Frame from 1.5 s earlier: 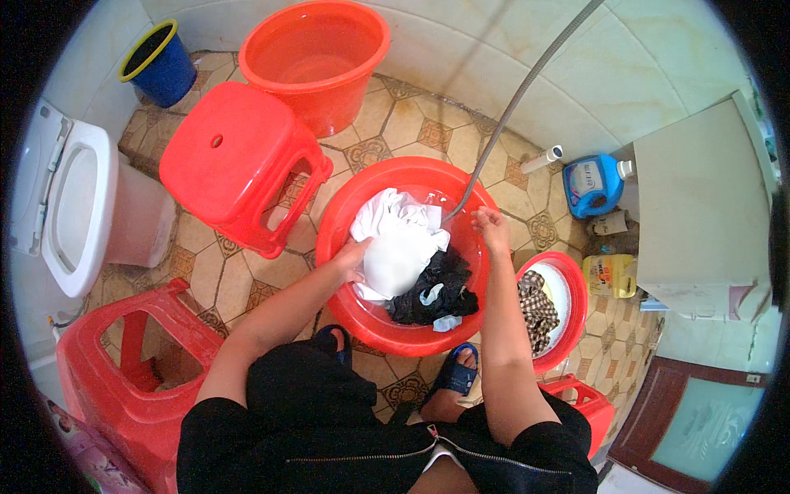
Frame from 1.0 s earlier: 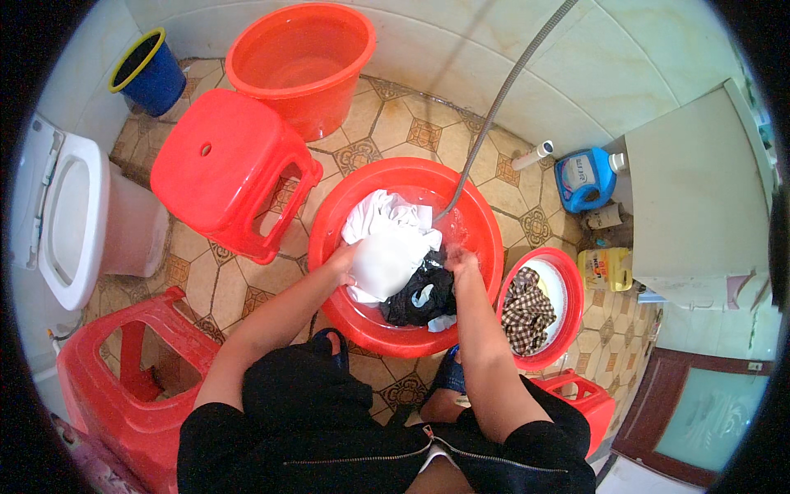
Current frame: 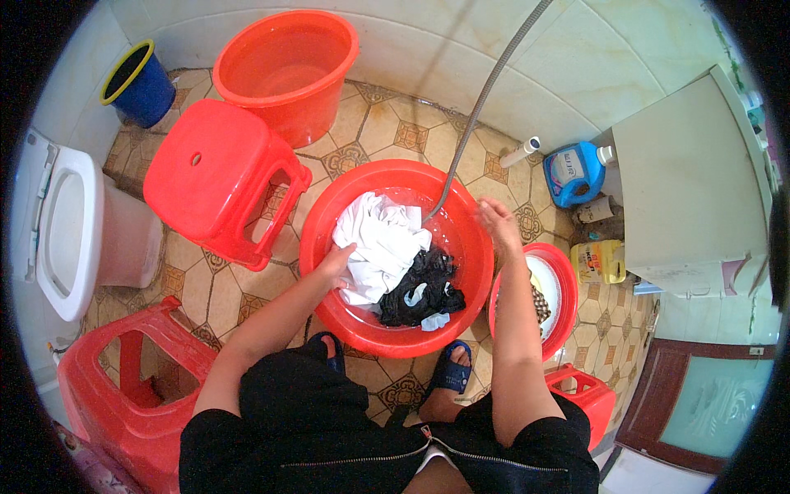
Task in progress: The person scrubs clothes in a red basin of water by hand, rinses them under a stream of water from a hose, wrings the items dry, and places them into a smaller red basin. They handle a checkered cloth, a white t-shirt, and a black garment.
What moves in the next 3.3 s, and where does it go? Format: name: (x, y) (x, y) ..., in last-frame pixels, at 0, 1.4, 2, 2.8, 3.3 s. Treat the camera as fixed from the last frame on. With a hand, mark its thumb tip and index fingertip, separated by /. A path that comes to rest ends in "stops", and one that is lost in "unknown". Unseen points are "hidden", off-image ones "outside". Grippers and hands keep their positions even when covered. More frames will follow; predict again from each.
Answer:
white t-shirt: (379, 246) (381, 246) (365, 255) (388, 234) (392, 236)
left hand: (359, 243)/(352, 242) (360, 245)/(352, 241) (332, 221)/(370, 230) (386, 284)/(365, 241) (385, 268)/(374, 229)
right hand: (481, 205)/(479, 199) (435, 228)/(434, 211) (365, 271)/(362, 240) (373, 258)/(382, 231) (391, 241)/(402, 227)

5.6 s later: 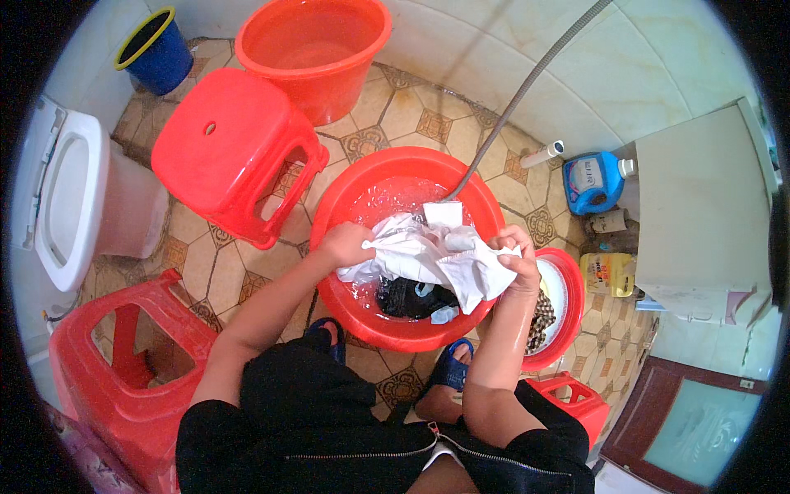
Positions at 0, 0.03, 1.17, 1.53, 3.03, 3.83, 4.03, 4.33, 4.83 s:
white t-shirt: (430, 256) (429, 255) (433, 224) (402, 234) (401, 232) (423, 227) (423, 227) (423, 228) (437, 228)
left hand: (374, 262)/(365, 248) (375, 257)/(364, 247) (378, 203)/(374, 194) (374, 253)/(374, 224) (341, 217)/(339, 211) (381, 219)/(383, 204) (381, 246)/(382, 229) (386, 254)/(382, 234) (366, 196)/(368, 191)
right hand: (505, 266)/(497, 235) (498, 265)/(490, 235) (469, 216)/(475, 202) (400, 242)/(412, 209) (461, 225)/(462, 226) (402, 244)/(407, 216) (414, 241)/(415, 221) (425, 245)/(420, 229) (535, 238)/(546, 229)

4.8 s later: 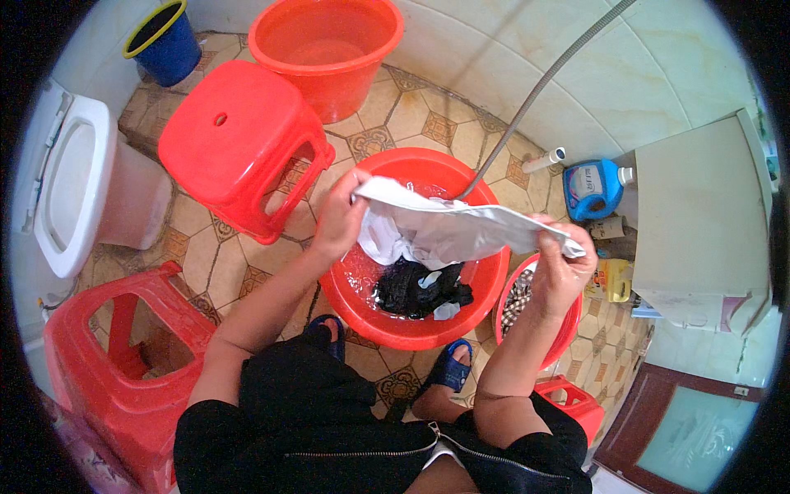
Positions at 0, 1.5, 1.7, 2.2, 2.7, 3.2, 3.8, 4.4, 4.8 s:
white t-shirt: (442, 227) (402, 224) (400, 220) (403, 221) (419, 220) (436, 165) (462, 179) (387, 228) (394, 233)
left hand: (372, 194)/(373, 189) (393, 223)/(393, 200) (393, 222)/(394, 198) (365, 233)/(368, 216) (390, 251)/(386, 232) (408, 256)/(412, 205) (388, 218)/(385, 171) (388, 266)/(394, 213) (388, 261)/(395, 206)
right hand: (538, 238)/(549, 230) (402, 230)/(406, 203) (404, 227)/(407, 202) (439, 241)/(442, 228) (387, 262)/(388, 243) (488, 179)/(491, 141) (590, 170)/(588, 138) (403, 241)/(413, 220) (412, 234)/(417, 222)

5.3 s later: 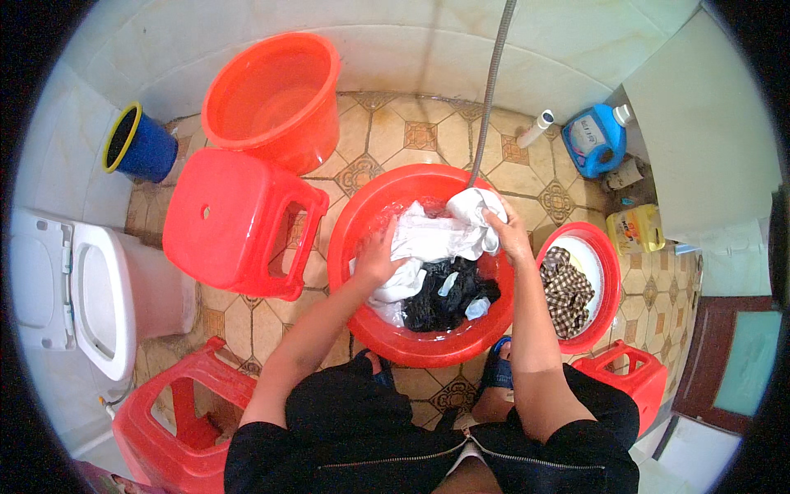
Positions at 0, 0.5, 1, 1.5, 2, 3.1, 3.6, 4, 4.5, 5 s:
white t-shirt: (432, 241) (412, 251) (416, 246) (461, 168) (405, 211) (463, 235) (448, 242) (418, 241) (433, 248) (456, 256)
left hand: (408, 264)/(398, 217) (420, 281)/(417, 239) (420, 283)/(407, 229) (416, 242)/(397, 194) (372, 181)/(396, 169) (419, 294)/(402, 205) (454, 293)/(440, 213) (426, 266)/(440, 243) (421, 254)/(448, 256) (453, 265)/(476, 278)
right hand: (480, 215)/(482, 198) (432, 252)/(435, 233) (457, 222)/(452, 218) (555, 153)/(500, 123) (464, 232)/(459, 231) (471, 218)/(492, 190) (468, 215)/(471, 187) (462, 225)/(452, 186) (440, 249)/(448, 206) (501, 217)/(459, 176)

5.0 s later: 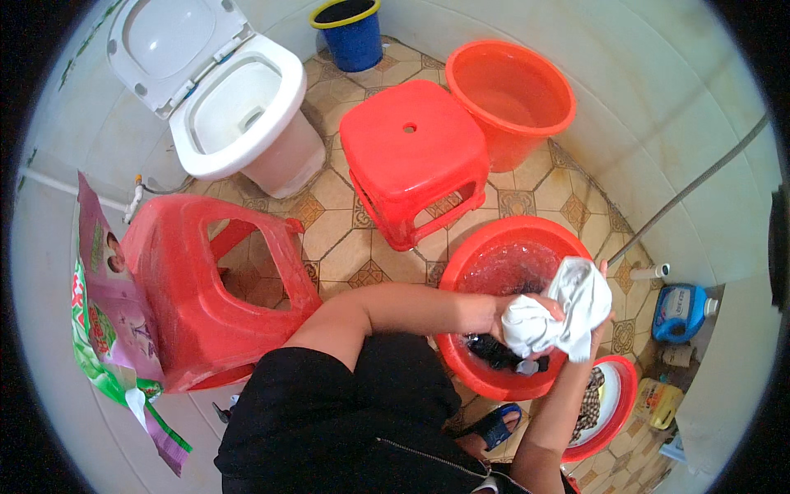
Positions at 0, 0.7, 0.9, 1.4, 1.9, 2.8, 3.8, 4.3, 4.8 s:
white t-shirt: (562, 311) (555, 322) (556, 311) (554, 299) (565, 321) (553, 296) (537, 258) (628, 344) (601, 395)
black garment: (495, 352) (495, 352) (495, 352) (495, 352) (495, 352) (495, 352) (495, 352) (495, 352) (507, 331)
left hand: (559, 315)/(563, 336) (554, 335)/(570, 305) (556, 316)/(564, 277) (561, 311)/(572, 286) (555, 325)/(562, 336) (547, 314)/(561, 279) (532, 285)/(536, 253) (511, 344)/(533, 308) (478, 337)/(496, 317)
right hand: (610, 305)/(597, 259) (564, 285)/(573, 280) (566, 274)/(574, 271) (576, 259)/(583, 261) (618, 301)/(600, 250) (563, 269)/(588, 253) (540, 266)/(565, 260) (616, 350)/(652, 345) (534, 323)/(552, 319)

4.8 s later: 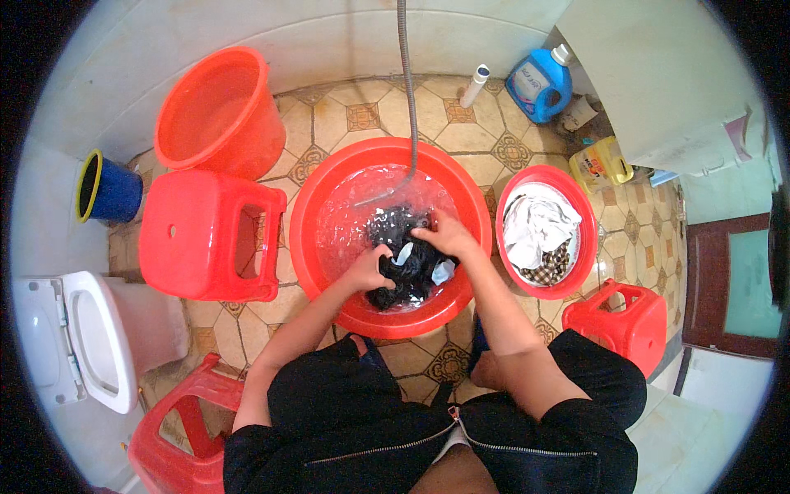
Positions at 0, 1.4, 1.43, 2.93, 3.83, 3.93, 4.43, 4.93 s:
black garment: (407, 259) (389, 246) (389, 245) (399, 239) (394, 228) (394, 227) (390, 231) (388, 245)
left hand: (393, 288)/(390, 258) (393, 274)/(381, 229) (394, 275)/(381, 230) (358, 296)/(356, 274) (356, 265)/(355, 243) (356, 264)/(352, 243) (353, 259)/(351, 234) (336, 268)/(330, 259)
right hand: (417, 232)/(433, 211) (389, 249)/(391, 220) (389, 249)/(392, 220) (448, 217)/(452, 209) (442, 246)/(438, 207) (444, 243)/(442, 214) (428, 231)/(425, 202) (437, 269)/(434, 260)

